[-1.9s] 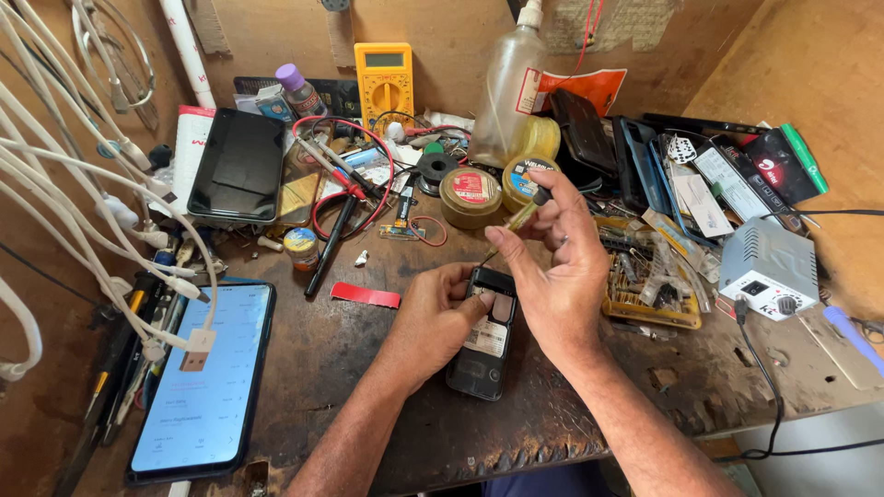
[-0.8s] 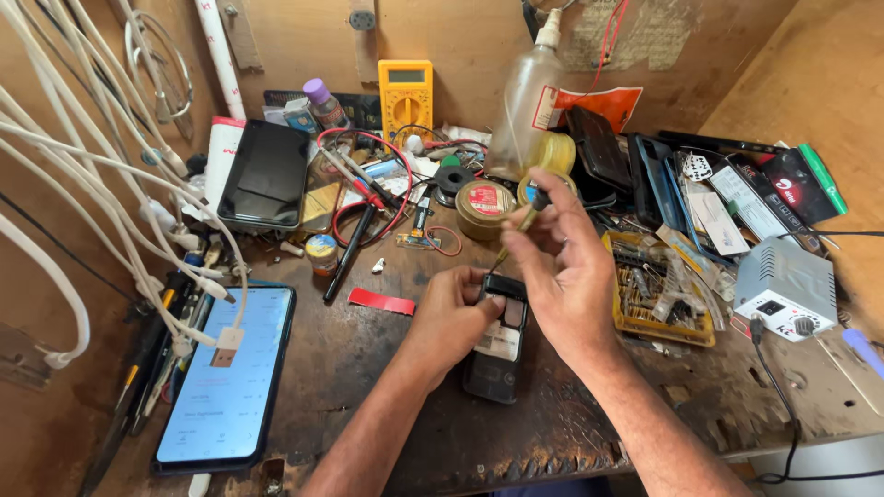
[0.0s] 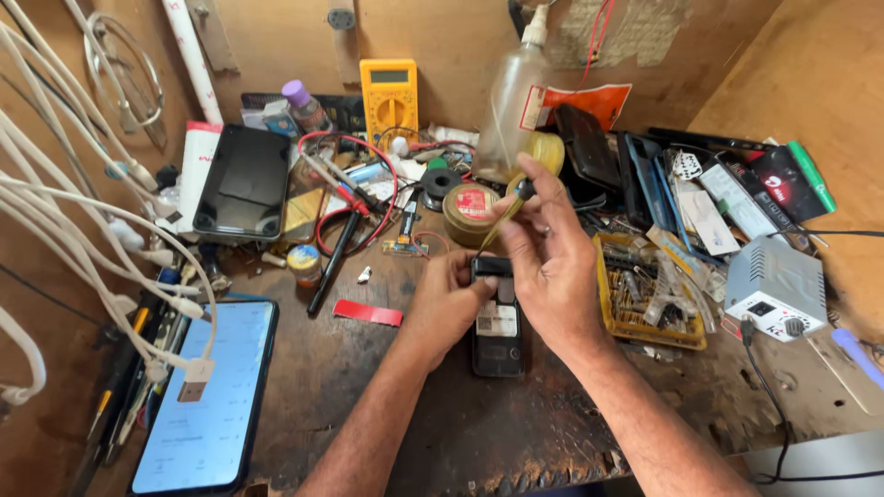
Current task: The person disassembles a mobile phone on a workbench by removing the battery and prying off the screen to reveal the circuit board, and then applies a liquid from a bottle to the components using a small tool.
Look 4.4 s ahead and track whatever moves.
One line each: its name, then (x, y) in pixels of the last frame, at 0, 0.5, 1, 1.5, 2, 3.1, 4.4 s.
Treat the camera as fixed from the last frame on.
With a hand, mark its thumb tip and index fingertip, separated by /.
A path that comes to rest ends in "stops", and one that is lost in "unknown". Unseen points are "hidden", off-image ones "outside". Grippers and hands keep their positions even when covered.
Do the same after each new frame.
yellow-green screwdriver with black cap: (506, 217) (505, 213) (552, 212) (562, 222) (535, 225) stops
right hand: (503, 226)/(518, 170) (494, 222)/(513, 165) (549, 216)/(595, 160) (554, 227)/(595, 175) (513, 236)/(547, 179) (525, 227)/(553, 169) (524, 221)/(554, 168)

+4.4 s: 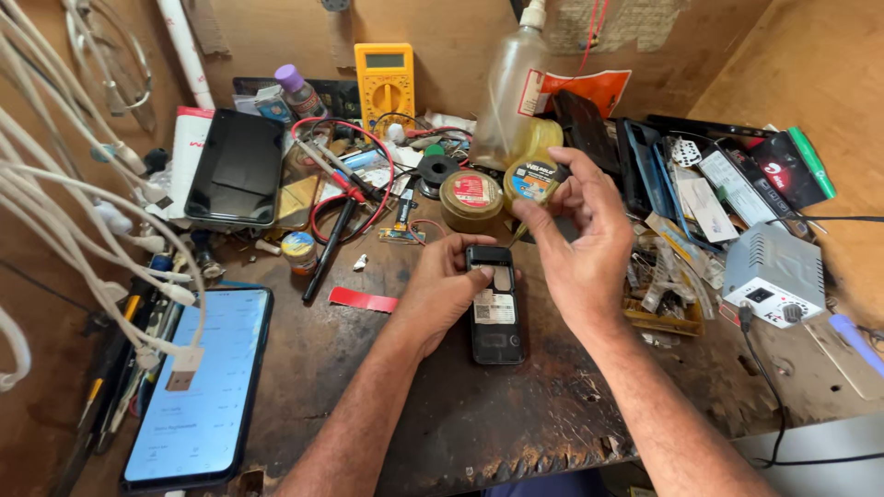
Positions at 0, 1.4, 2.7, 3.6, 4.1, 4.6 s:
yellow-green screwdriver with black cap: (537, 208) (541, 210) (544, 209) (547, 200) (546, 200) (589, 241)
right hand: (524, 207)/(556, 153) (538, 209)/(564, 154) (534, 205)/(558, 155) (540, 202)/(562, 146) (532, 214)/(563, 147) (585, 237)/(630, 193)

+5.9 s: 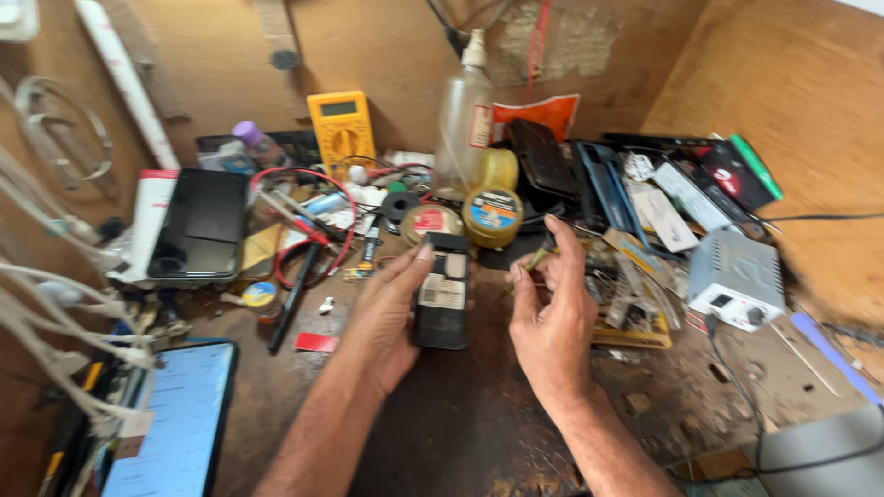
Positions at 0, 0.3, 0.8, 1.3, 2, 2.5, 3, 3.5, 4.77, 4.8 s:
yellow-green screwdriver with black cap: (532, 261) (533, 266) (469, 247) (446, 256) (493, 245) (498, 248) (456, 309) (454, 315) (437, 323) (436, 324)
left hand: (431, 254)/(451, 248) (410, 262)/(444, 242) (418, 270)/(449, 242) (420, 270)/(446, 243) (407, 260)/(435, 243) (407, 261)/(434, 242) (388, 260)/(424, 243) (391, 261)/(422, 243) stops
right hand: (518, 271)/(553, 218) (522, 264)/(580, 209) (460, 254)/(505, 190) (430, 266)/(460, 207) (483, 252)/(528, 193) (489, 249)/(540, 192) (443, 317)/(486, 251) (442, 324)/(484, 268) (419, 339)/(440, 283) (417, 340)/(440, 286)

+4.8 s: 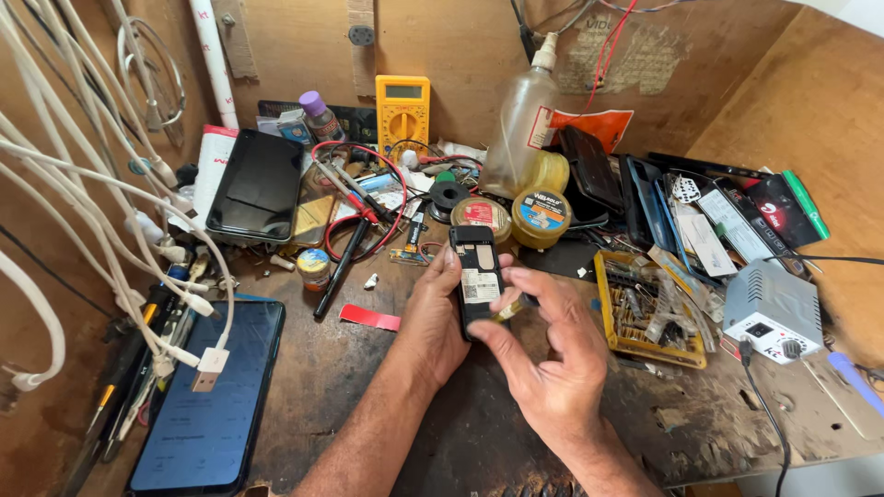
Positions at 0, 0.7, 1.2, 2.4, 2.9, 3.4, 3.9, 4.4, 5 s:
yellow-green screwdriver with black cap: (507, 312) (506, 301) (507, 302) (512, 294) (587, 283) (583, 300) (568, 304) (548, 312) (565, 321)
right hand: (483, 327)/(519, 276) (495, 315)/(527, 258) (497, 305)/(510, 264) (497, 317)/(521, 254) (585, 285)/(637, 234) (577, 306)/(621, 257) (564, 310)/(603, 262) (536, 320)/(560, 269) (546, 325)/(578, 272)

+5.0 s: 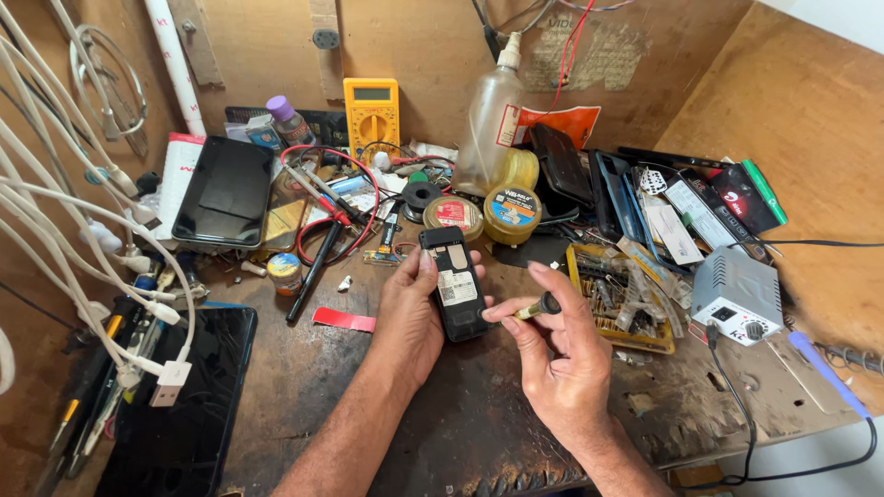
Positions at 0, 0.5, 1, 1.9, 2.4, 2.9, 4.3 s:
small black phone with white label: (454, 284) (456, 282) (454, 286) (455, 284) (463, 274) (483, 271) (481, 271)
yellow-green screwdriver with black cap: (526, 312) (531, 300) (535, 305) (534, 298) (531, 294) (547, 283) (541, 287)
left hand: (425, 251)/(451, 239) (426, 251)/(451, 238) (425, 252)/(448, 240) (423, 251)/(448, 239) (439, 244)/(463, 231) (459, 240)/(483, 227) (454, 239)/(480, 227)
right hand: (509, 317)/(536, 263) (520, 310)/(555, 254) (519, 312)/(548, 264) (530, 300)/(550, 251) (536, 298)/(556, 248) (528, 295)/(558, 248) (539, 294)/(557, 245)

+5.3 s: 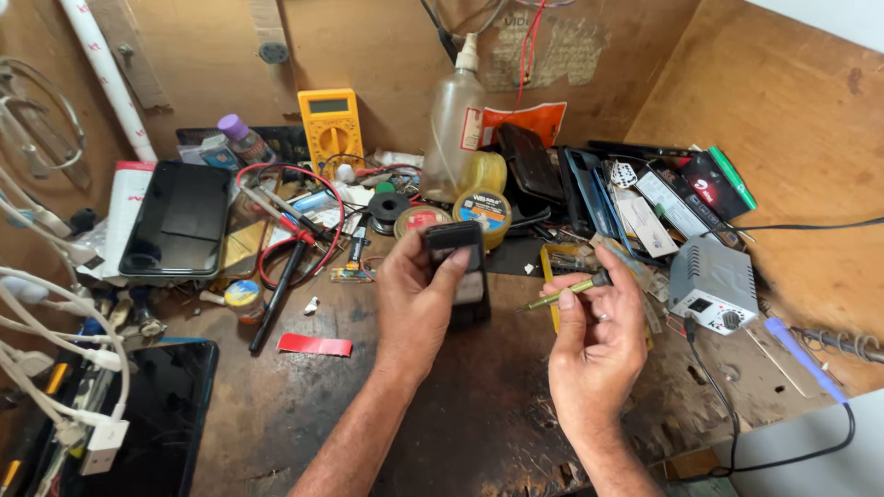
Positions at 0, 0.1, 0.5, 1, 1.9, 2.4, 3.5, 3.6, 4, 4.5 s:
small black phone with white label: (461, 275) (471, 259) (464, 275) (449, 283) (424, 286) (421, 287) (423, 288) (425, 286) (448, 287) (405, 274)
yellow-green screwdriver with black cap: (568, 291) (569, 289) (569, 293) (569, 294) (568, 279) (550, 279) (520, 257) (520, 258) (537, 273) (527, 272)
left hand: (466, 254)/(462, 238) (472, 250)/(463, 232) (446, 274)/(437, 252) (421, 289)/(432, 262) (401, 271)/(388, 249) (399, 272)/(387, 250) (402, 273)/(394, 248) (405, 273)/(397, 246) (420, 288)/(435, 260) (383, 268)/(367, 255)
right hand: (567, 292)/(603, 246) (566, 293)/(603, 247) (570, 290)/(605, 251) (567, 292)/(605, 251) (552, 279)/(559, 272) (532, 276)/(541, 271) (507, 256)/(505, 256) (509, 261)/(506, 257) (520, 277)/(520, 271) (510, 283)/(508, 277)

